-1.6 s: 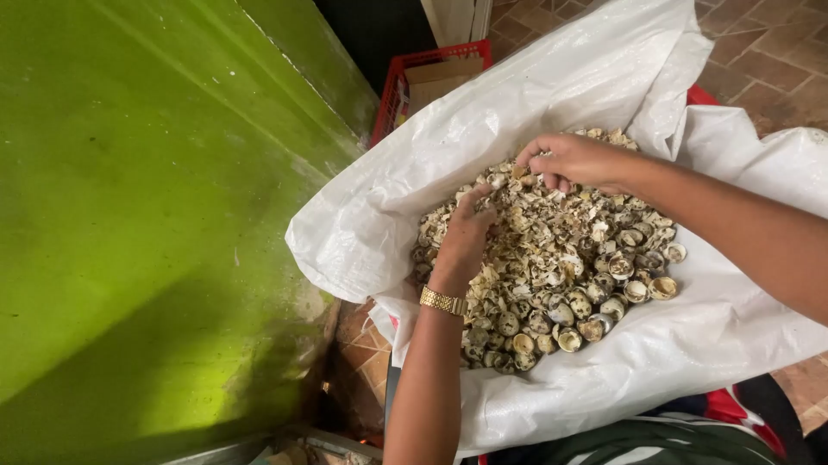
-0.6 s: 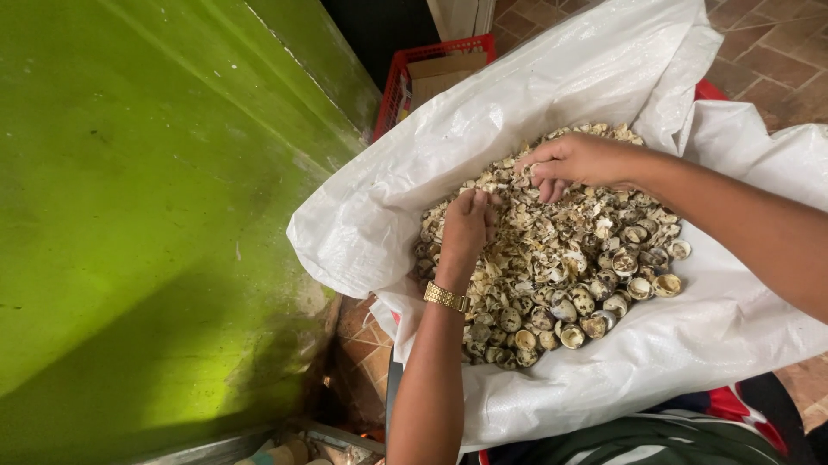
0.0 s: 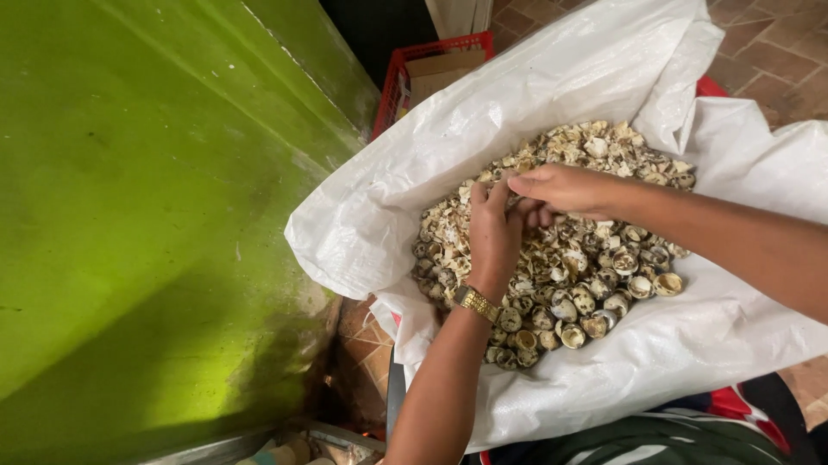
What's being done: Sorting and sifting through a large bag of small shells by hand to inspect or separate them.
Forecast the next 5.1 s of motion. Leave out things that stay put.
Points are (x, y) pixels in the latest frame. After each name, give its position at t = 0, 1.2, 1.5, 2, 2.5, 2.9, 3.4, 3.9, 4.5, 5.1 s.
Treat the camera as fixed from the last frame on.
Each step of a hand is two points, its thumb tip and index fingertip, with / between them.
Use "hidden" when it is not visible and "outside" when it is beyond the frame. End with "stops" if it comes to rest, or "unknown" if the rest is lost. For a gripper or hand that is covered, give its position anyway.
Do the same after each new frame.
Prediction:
left hand: (529, 197)/(517, 173) (494, 196)/(498, 200) (500, 198)/(499, 196) (503, 191)/(517, 215) (504, 196)/(508, 188) (495, 197)/(510, 194) (494, 196)/(502, 183) (491, 189)/(507, 196) (507, 191)/(514, 204) (526, 203)/(528, 196)
right hand: (507, 179)/(505, 192) (541, 178)/(530, 180) (544, 185)/(546, 192) (518, 211)/(500, 182) (527, 194)/(514, 191) (537, 180)/(556, 190) (542, 176)/(556, 177) (553, 198)/(542, 199) (545, 179)/(531, 174) (556, 164)/(541, 153)

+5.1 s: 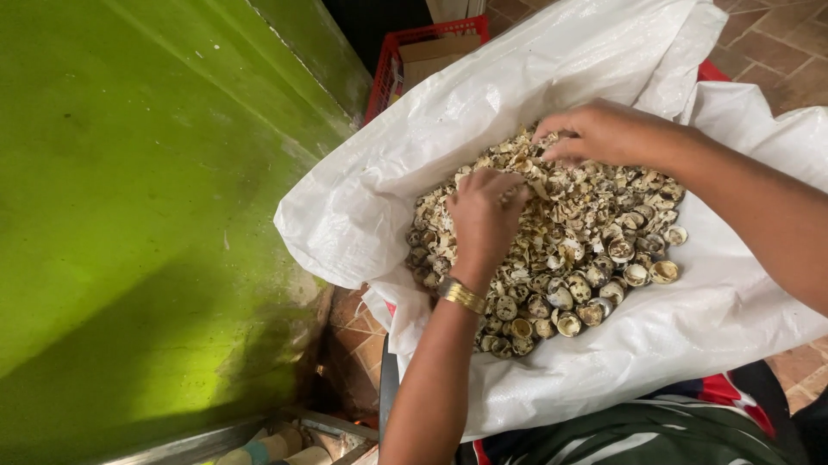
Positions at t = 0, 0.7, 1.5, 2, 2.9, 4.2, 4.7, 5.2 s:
left hand: (522, 191)/(524, 185) (501, 181)/(495, 195) (512, 185)/(491, 200) (507, 226)/(490, 202) (481, 174)/(477, 197) (519, 250)/(487, 222) (463, 207)/(471, 200) (464, 202)/(469, 197)
right hand: (553, 152)/(538, 140) (555, 162)/(535, 149) (531, 220)/(499, 175) (545, 175)/(502, 171) (557, 156)/(528, 150) (547, 230)/(521, 224) (534, 164)/(510, 155) (536, 179)/(522, 167)

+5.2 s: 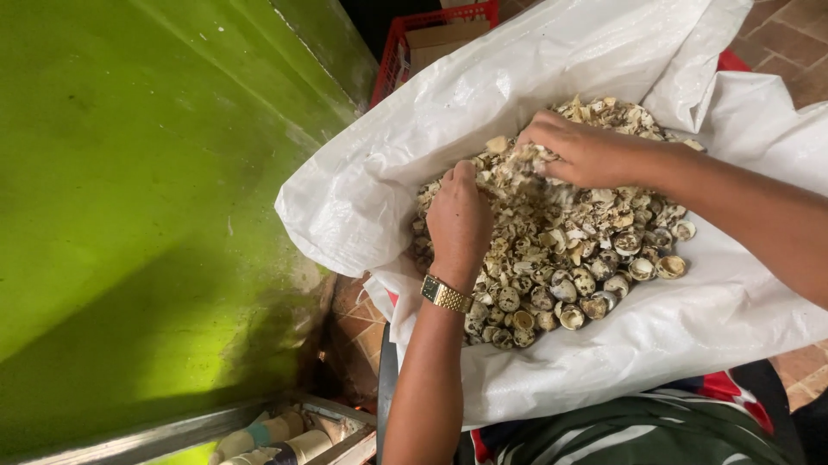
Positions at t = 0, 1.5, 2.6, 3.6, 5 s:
left hand: (467, 191)/(473, 186) (486, 169)/(473, 209) (489, 185)/(469, 180) (530, 183)/(509, 162) (528, 190)/(512, 169)
right hand: (542, 169)/(527, 156) (619, 164)/(628, 168) (613, 172)/(596, 157) (514, 169)/(518, 160) (516, 168)/(515, 167)

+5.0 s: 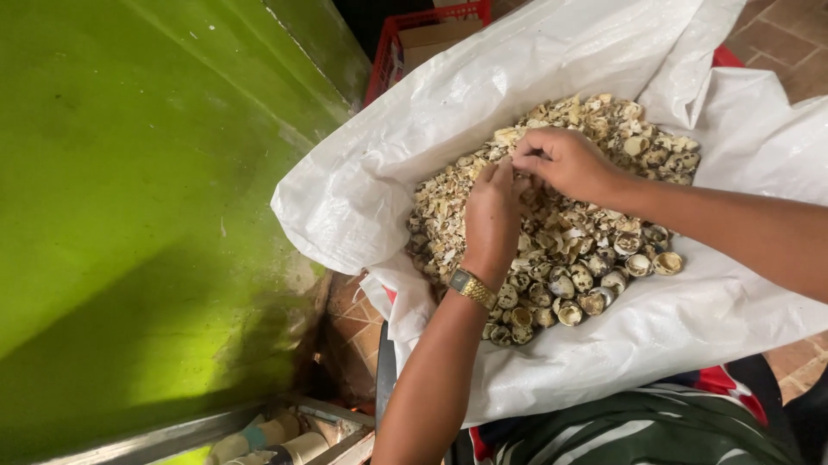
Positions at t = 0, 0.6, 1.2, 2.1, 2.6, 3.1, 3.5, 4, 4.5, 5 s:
left hand: (529, 189)/(513, 168) (537, 179)/(516, 168) (503, 170)/(506, 175) (486, 174)/(493, 161) (501, 179)/(499, 173) (505, 179)/(493, 168) (479, 168)/(483, 155) (534, 185)/(527, 170) (479, 166)/(478, 184) (526, 231)/(529, 208)
right hand: (517, 167)/(517, 165) (521, 157)/(532, 171) (526, 149)/(524, 156) (551, 151)/(533, 146) (553, 137)/(547, 144) (571, 125)/(581, 120) (610, 179)/(613, 159) (532, 185)/(545, 189) (597, 209)/(589, 194) (569, 154)/(549, 139)

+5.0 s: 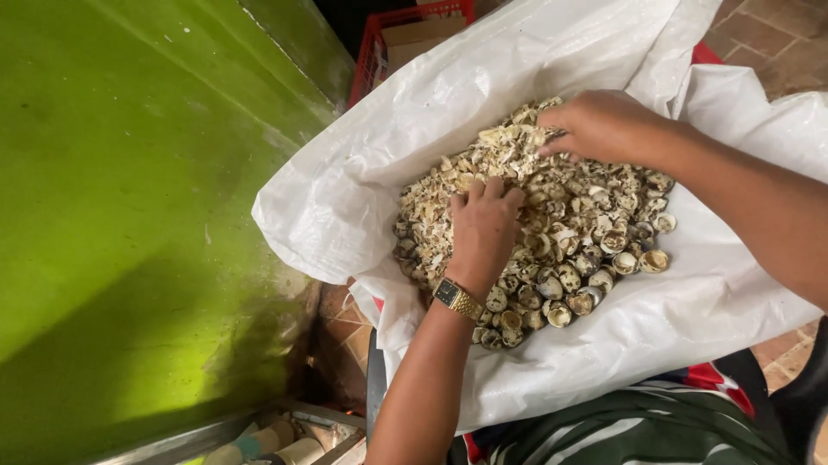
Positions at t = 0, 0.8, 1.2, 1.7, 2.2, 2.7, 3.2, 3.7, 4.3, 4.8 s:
pile of small speckled shells: (533, 220) (533, 220) (530, 218) (546, 251) (559, 238) (543, 207) (532, 200) (522, 190) (526, 194) (527, 198)
left hand: (514, 228)/(516, 205) (480, 178)/(459, 181) (528, 248)/(496, 176) (482, 201)/(483, 191) (506, 186)/(492, 175) (507, 199)/(494, 177) (478, 204)/(487, 186) (444, 166)/(447, 132) (423, 180)/(431, 140) (455, 162)/(436, 143)
right hand: (553, 150)/(534, 135) (564, 170)/(544, 167) (537, 171)/(542, 163) (558, 134)/(553, 146) (549, 154)/(561, 169) (522, 181)/(526, 180) (501, 210)/(488, 154) (543, 140)/(517, 125) (518, 152)/(502, 144) (462, 233)/(454, 169)

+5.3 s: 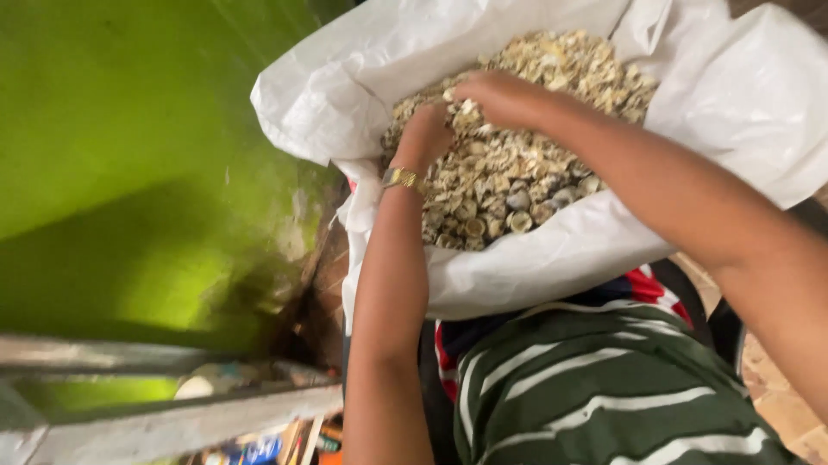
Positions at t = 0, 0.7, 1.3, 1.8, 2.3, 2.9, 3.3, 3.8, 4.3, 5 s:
left hand: (438, 131)/(448, 115) (463, 116)/(453, 121) (475, 109)/(453, 119) (442, 122)/(454, 98) (454, 108)/(455, 107) (422, 124)/(432, 121) (428, 115)/(437, 125) (467, 116)/(468, 93) (485, 112)/(481, 92) (487, 102)/(470, 123)
right hand: (487, 109)/(461, 118) (510, 101)/(472, 83) (503, 82)/(500, 83) (479, 108)/(475, 109) (480, 56)/(500, 77) (477, 98)/(482, 103) (514, 218)/(504, 211) (482, 106)/(475, 113) (478, 107)/(478, 103) (477, 97)/(480, 109)

